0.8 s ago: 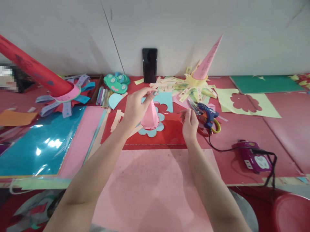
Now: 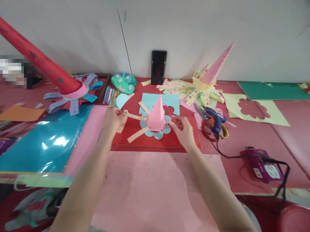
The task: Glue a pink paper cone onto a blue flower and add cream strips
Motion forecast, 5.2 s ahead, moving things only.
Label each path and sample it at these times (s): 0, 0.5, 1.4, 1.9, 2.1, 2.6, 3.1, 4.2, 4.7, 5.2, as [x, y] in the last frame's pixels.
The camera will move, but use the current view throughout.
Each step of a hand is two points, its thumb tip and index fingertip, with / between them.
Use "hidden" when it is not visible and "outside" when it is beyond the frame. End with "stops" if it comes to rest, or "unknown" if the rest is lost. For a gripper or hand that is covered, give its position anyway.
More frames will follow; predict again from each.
blue hot glue gun: [214, 118] [214, 118] [214, 118] [215, 117] [217, 117] [210, 115] [193, 121] [183, 121] [177, 122] [179, 122]
cream paper strip: [123, 121] [122, 116] [156, 138] [154, 139] [154, 139] [155, 138] [156, 134] [154, 132] stops
left hand: [125, 112]/[122, 112] [123, 113]/[122, 114] [156, 131]/[155, 124] [150, 138]/[153, 132] [149, 144]/[152, 136] [154, 147]/[153, 138] [154, 149]/[158, 141] [156, 148]/[155, 137] stops
right hand: [170, 122]/[172, 119] [160, 131]/[168, 114] [176, 120]/[175, 117] [219, 119]/[222, 124] [214, 120]/[218, 124] [211, 123]/[213, 120] [185, 128]/[198, 123] [185, 128]/[189, 123] [180, 129]/[182, 124] [180, 129]/[184, 124]

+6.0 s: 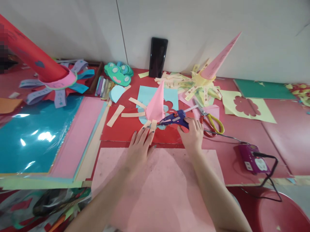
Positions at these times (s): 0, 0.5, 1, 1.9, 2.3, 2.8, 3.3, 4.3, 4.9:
blue hot glue gun: [177, 118] [177, 120] [180, 119] [209, 117] [212, 118] stops
cream paper strip: [153, 128] [153, 128] [153, 128] [152, 129] [147, 129] [173, 124] [165, 125] [159, 130] [158, 133]
left hand: [153, 144]/[154, 133] [153, 144]/[153, 133] [153, 144]/[154, 132] [147, 141]/[151, 138] [143, 136]/[146, 136] [168, 141]/[169, 144] [160, 128]/[160, 129] [158, 132]/[154, 139] [155, 132]/[152, 135]
right hand: [181, 124]/[182, 120] [184, 124]/[183, 120] [185, 124]/[186, 118] [213, 115]/[216, 115] [175, 111]/[170, 120] [171, 118]/[170, 119] [165, 120]/[166, 122] [162, 119]/[162, 120] [159, 121]/[158, 124]

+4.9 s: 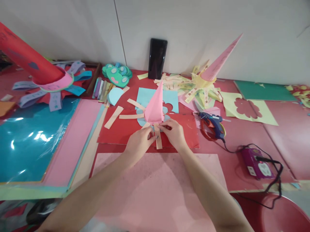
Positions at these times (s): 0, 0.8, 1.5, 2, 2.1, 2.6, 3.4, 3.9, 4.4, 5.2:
left hand: [154, 136]/[151, 139] [152, 132]/[151, 132] [154, 131]/[155, 127] [154, 131]/[155, 126] [154, 131]/[155, 127] [153, 130]/[154, 125] [153, 129]/[153, 127] [151, 126]/[151, 128] [150, 127]/[151, 127] [146, 126]/[150, 126]
right hand: [159, 124]/[158, 127] [159, 125]/[160, 127] [161, 123]/[165, 126] [159, 125]/[161, 129] [159, 125]/[161, 130] [158, 125]/[161, 130] [174, 94]/[175, 100] [153, 74]/[159, 70] [152, 75]/[157, 75] [152, 76]/[156, 74]

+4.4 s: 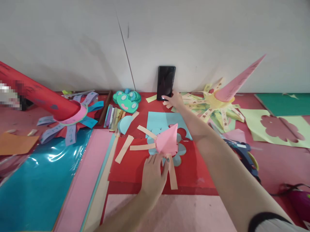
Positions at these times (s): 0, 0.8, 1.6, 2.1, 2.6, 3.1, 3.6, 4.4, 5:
pink paper cone on blue flower: [167, 142] [167, 142] [167, 142] [167, 142] [167, 142] [169, 140] [169, 139] [170, 139] [173, 145]
cream paper strip: [172, 173] [172, 173] [172, 173] [172, 173] [172, 173] [175, 174] [174, 174] [175, 176] [176, 180]
left hand: [165, 160]/[167, 159] [162, 162]/[165, 161] [165, 166]/[168, 167] [166, 167]/[170, 167] [162, 159]/[165, 159] [168, 161]/[168, 158] [167, 162]/[168, 158] [168, 159]/[168, 157] [167, 153]/[167, 150]
right hand: [162, 96]/[168, 95] [162, 97]/[166, 94] [200, 125]/[192, 123] [190, 151]/[183, 149] [181, 155]/[179, 155] [174, 159]/[178, 163] [173, 156]/[178, 164] [176, 158]/[180, 165] [204, 147]/[202, 156]

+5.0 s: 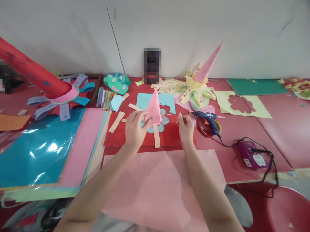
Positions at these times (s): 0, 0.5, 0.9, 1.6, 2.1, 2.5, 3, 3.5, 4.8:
cream paper strip: [156, 136] [157, 137] [149, 139] hidden hidden hidden [142, 129] stops
cream paper strip: [117, 122] [117, 122] [117, 122] [117, 122] [117, 122] [117, 122] [117, 122] [117, 122] [110, 118]
left hand: [149, 117]/[149, 115] [158, 90]/[159, 90] [161, 85]/[161, 86] [163, 96]/[164, 96] [162, 93]/[164, 94] [159, 92]/[161, 92] [157, 88]/[160, 87] [160, 86]/[161, 85] [111, 114]/[108, 115]

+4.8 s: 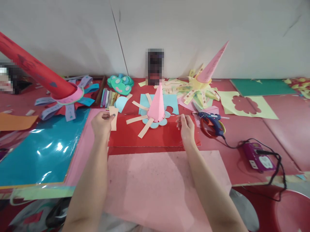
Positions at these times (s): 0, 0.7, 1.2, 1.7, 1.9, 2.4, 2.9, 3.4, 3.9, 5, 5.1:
blue hot glue gun: [213, 120] [213, 120] [213, 120] [213, 120] [212, 119] [222, 110] [179, 116] [175, 117] [175, 117] [181, 116] [186, 114]
cream paper strip: [114, 119] [132, 117] [155, 124] [149, 127] [148, 125] [151, 122] stops
left hand: [115, 115]/[111, 115] [131, 115]/[128, 116] [157, 129]/[152, 125] [149, 124]/[147, 124] [145, 124]/[144, 121] [153, 130]/[156, 127] stops
right hand: [182, 114]/[178, 119] [180, 115]/[176, 120] [159, 126]/[156, 128] [197, 116]/[195, 115] [219, 120]/[219, 121] [222, 115]/[221, 118] [178, 123]/[185, 117] [178, 122]/[180, 118] [179, 122]/[180, 118] [180, 121]/[186, 115] [184, 120]/[191, 114]

